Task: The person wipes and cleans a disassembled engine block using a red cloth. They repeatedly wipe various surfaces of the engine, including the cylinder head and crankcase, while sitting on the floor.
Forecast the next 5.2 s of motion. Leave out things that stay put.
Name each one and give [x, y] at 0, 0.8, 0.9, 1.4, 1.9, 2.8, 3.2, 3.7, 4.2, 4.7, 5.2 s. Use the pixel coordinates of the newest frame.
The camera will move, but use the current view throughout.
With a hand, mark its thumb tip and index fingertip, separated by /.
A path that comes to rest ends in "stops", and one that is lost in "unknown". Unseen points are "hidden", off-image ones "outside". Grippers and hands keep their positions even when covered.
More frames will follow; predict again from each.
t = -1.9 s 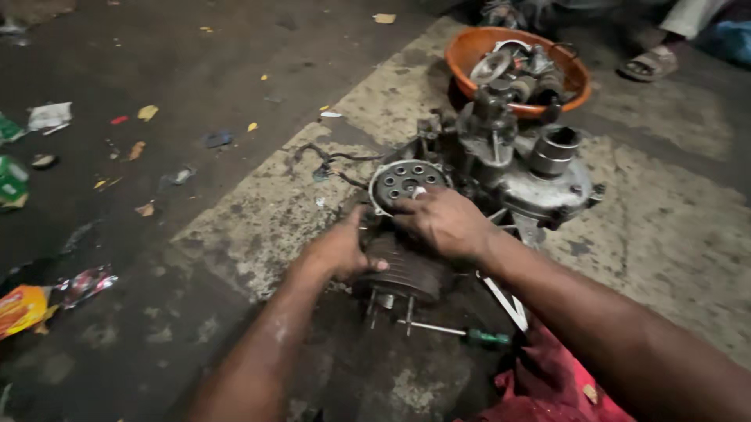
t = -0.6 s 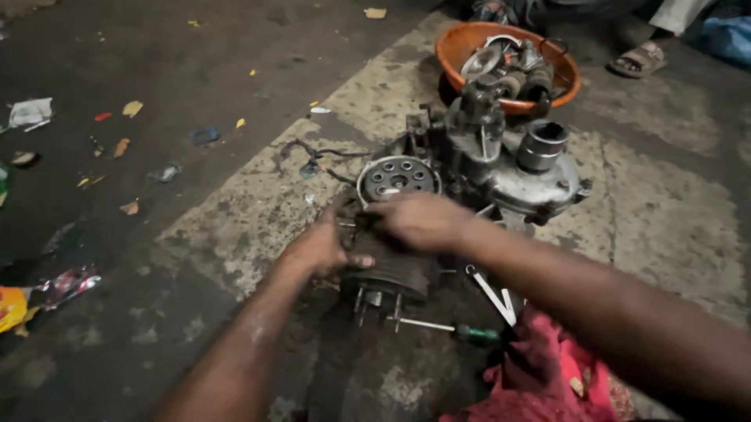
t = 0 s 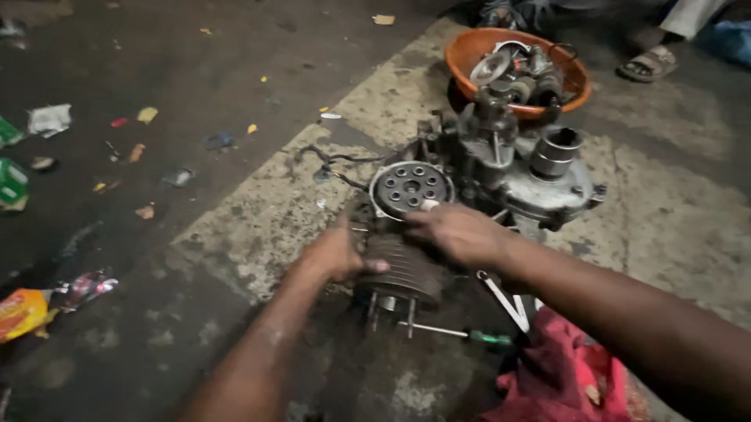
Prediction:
small dark greasy rag: [419, 236] [416, 221] [416, 214] [370, 227] [384, 227] [390, 230] [413, 234] [372, 232] [417, 239] [380, 229] [403, 239]
left hand: [386, 268]/[362, 187] [412, 205]/[416, 194] [389, 194]/[391, 191] [368, 230]/[377, 216] [371, 224]/[376, 218] [375, 227]/[383, 220] [405, 235]/[406, 234] [364, 226]/[363, 218] [409, 241]/[407, 239] [375, 220]/[377, 223] [395, 244]/[394, 244]
right hand: [419, 237]/[401, 231] [430, 218]/[427, 204] [444, 228]/[445, 210] [492, 237]/[502, 223] [490, 240]/[499, 229] [491, 237]/[495, 222] [491, 240]/[494, 226] stops

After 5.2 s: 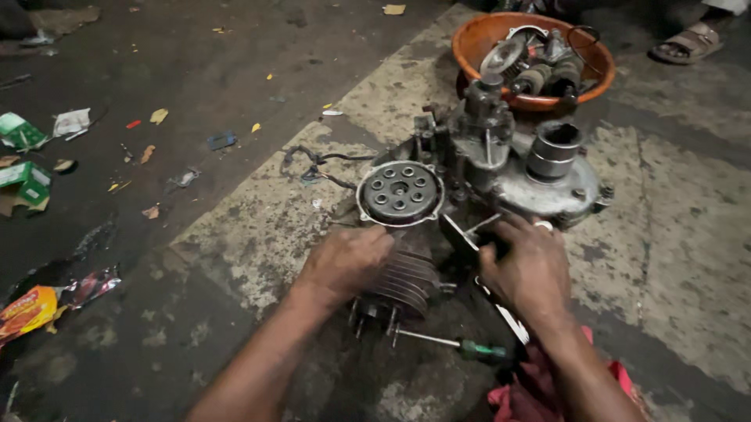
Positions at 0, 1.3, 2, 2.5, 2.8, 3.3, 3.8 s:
small dark greasy rag: [390, 246] [405, 240] [383, 210] [434, 230] [438, 246] [428, 248] [434, 254]
left hand: [381, 251]/[380, 252] [389, 234]/[397, 239] [390, 214]/[392, 210] [394, 252]/[391, 236] [397, 314]/[378, 254] [408, 314]/[362, 236] [409, 311]/[373, 249]
right hand: [489, 248]/[491, 233] [485, 248]/[491, 230] [484, 251]/[488, 232] [448, 230]/[454, 217] [455, 244]/[432, 222] [440, 246]/[422, 222] [441, 247]/[436, 236]

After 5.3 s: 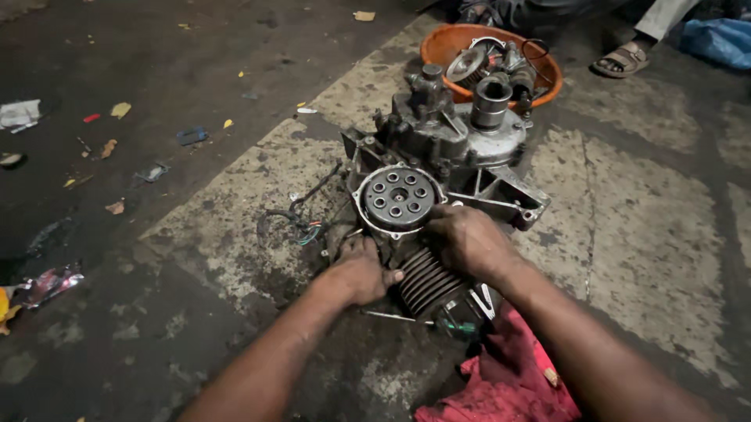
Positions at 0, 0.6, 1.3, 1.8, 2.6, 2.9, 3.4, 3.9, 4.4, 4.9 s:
small dark greasy rag: [434, 236] [390, 239] [389, 255] [384, 249] [385, 252] [381, 249] [381, 248] [387, 248] stops
left hand: [401, 273]/[367, 245] [398, 275]/[375, 247] [392, 246]/[382, 243] [387, 240]/[383, 249] [388, 240]/[385, 242] [389, 247]/[380, 247] [386, 247]/[376, 247] [379, 252]/[372, 256] [391, 242]/[372, 235] [389, 238]/[380, 245]
right hand: [445, 249]/[428, 233] [403, 244]/[395, 238] [396, 261]/[408, 258] [390, 251]/[399, 248] [396, 273]/[396, 255] [394, 280]/[391, 259] [392, 280]/[388, 255] [397, 278]/[390, 253] [399, 264]/[402, 255] [395, 270]/[397, 258]

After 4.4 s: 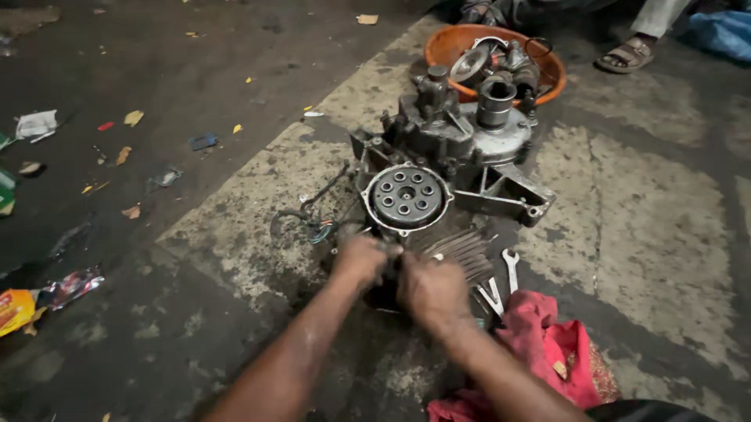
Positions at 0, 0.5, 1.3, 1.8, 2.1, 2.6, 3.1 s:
small dark greasy rag: [393, 256] [393, 252] [414, 250] [409, 250] [404, 251] [444, 227] [405, 253]
left hand: [396, 249]/[376, 242] [394, 246]/[385, 253] [386, 255]/[376, 249] stops
right hand: [405, 271]/[407, 262] [400, 277]/[403, 265] [432, 261]/[415, 247] [420, 259]/[428, 254] [410, 254]/[420, 248] [448, 240]/[440, 227] [429, 253]/[409, 242]

